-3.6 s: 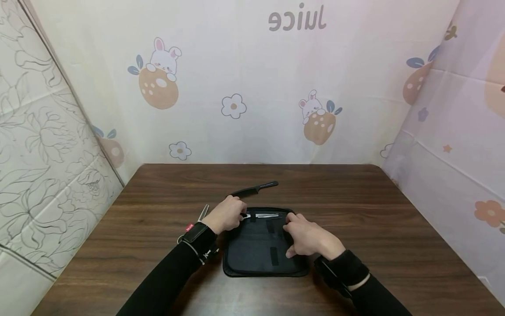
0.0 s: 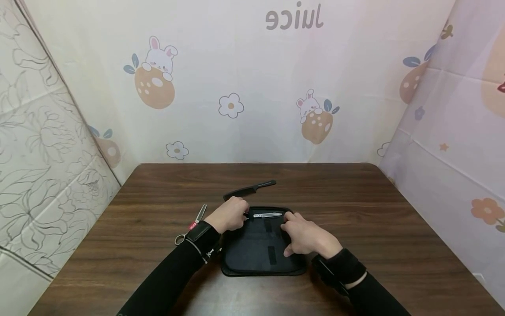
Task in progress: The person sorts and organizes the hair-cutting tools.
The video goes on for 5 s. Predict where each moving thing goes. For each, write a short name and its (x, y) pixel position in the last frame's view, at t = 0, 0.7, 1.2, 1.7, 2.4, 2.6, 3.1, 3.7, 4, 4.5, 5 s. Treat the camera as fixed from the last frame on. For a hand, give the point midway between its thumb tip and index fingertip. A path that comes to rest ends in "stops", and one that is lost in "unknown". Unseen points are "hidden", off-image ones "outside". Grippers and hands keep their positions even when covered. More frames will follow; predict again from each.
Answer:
left hand: (252, 220) (252, 220) (253, 219) (253, 217) (251, 217) (248, 215) (235, 210) (213, 217) (209, 226) (204, 237) (200, 242)

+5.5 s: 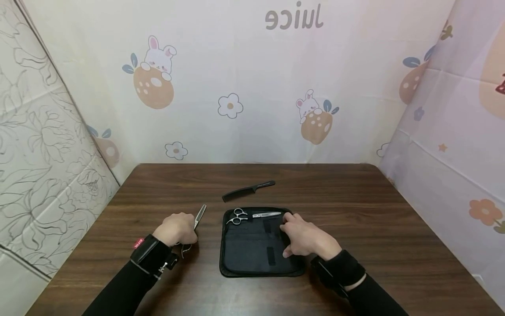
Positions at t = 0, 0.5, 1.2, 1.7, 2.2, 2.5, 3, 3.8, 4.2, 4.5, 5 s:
silver hairdressing scissors: (193, 229) (195, 229) (197, 228) (208, 221) (221, 218) (225, 216) (230, 213) (238, 211) (244, 212) (247, 211) (251, 210)
left hand: (194, 240) (196, 239) (202, 238) (211, 231) (225, 229) (229, 227) (233, 225) (242, 221) (249, 221) (252, 219) (257, 219)

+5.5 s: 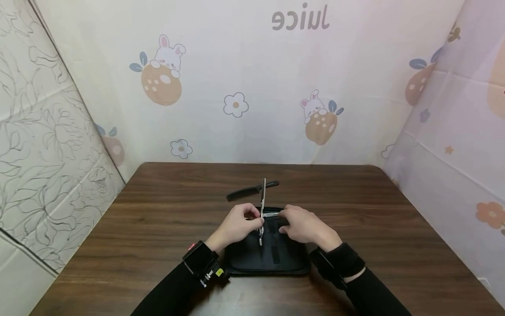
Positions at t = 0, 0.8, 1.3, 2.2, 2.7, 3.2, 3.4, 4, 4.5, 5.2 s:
silver hairdressing scissors: (263, 212) (266, 209) (267, 209) (270, 210) (273, 208) (279, 208) (280, 209) (282, 208) (281, 206) (288, 213)
left hand: (270, 221) (272, 219) (275, 219) (277, 221) (268, 223) (261, 232) (259, 234) stops
right hand: (287, 225) (273, 207) (274, 205) (276, 204) (279, 201) (284, 201) (285, 203) (285, 206) (288, 207) (295, 216)

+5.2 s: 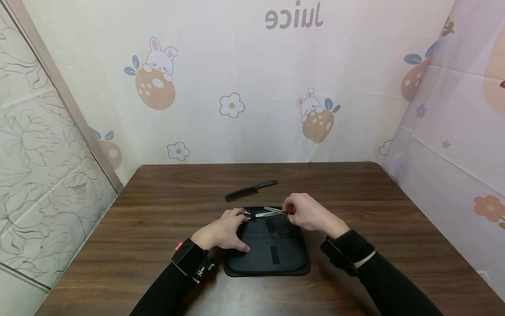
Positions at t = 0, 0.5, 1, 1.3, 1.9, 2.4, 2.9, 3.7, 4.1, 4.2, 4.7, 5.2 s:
silver hairdressing scissors: (287, 213) (293, 217) (294, 219) (294, 219) (297, 221) (297, 222) (295, 221) (292, 222) stops
right hand: (294, 216) (299, 220) (300, 221) (301, 220) (304, 222) (304, 223) (302, 222) (298, 223) (297, 223) stops

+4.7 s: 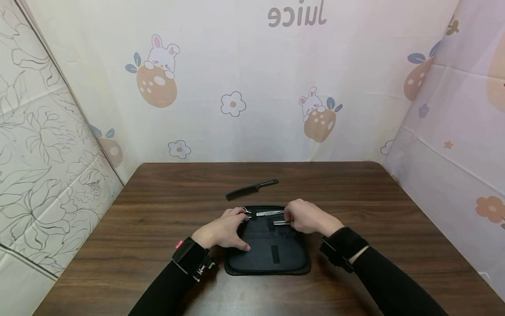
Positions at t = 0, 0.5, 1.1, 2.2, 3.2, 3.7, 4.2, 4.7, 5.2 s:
silver hairdressing scissors: (293, 223) (291, 223) (290, 223) (289, 223) (287, 223) (285, 224) (284, 224) stops
right hand: (298, 224) (297, 224) (296, 224) (295, 224) (293, 224) (291, 225) (289, 225) (287, 225) (285, 226)

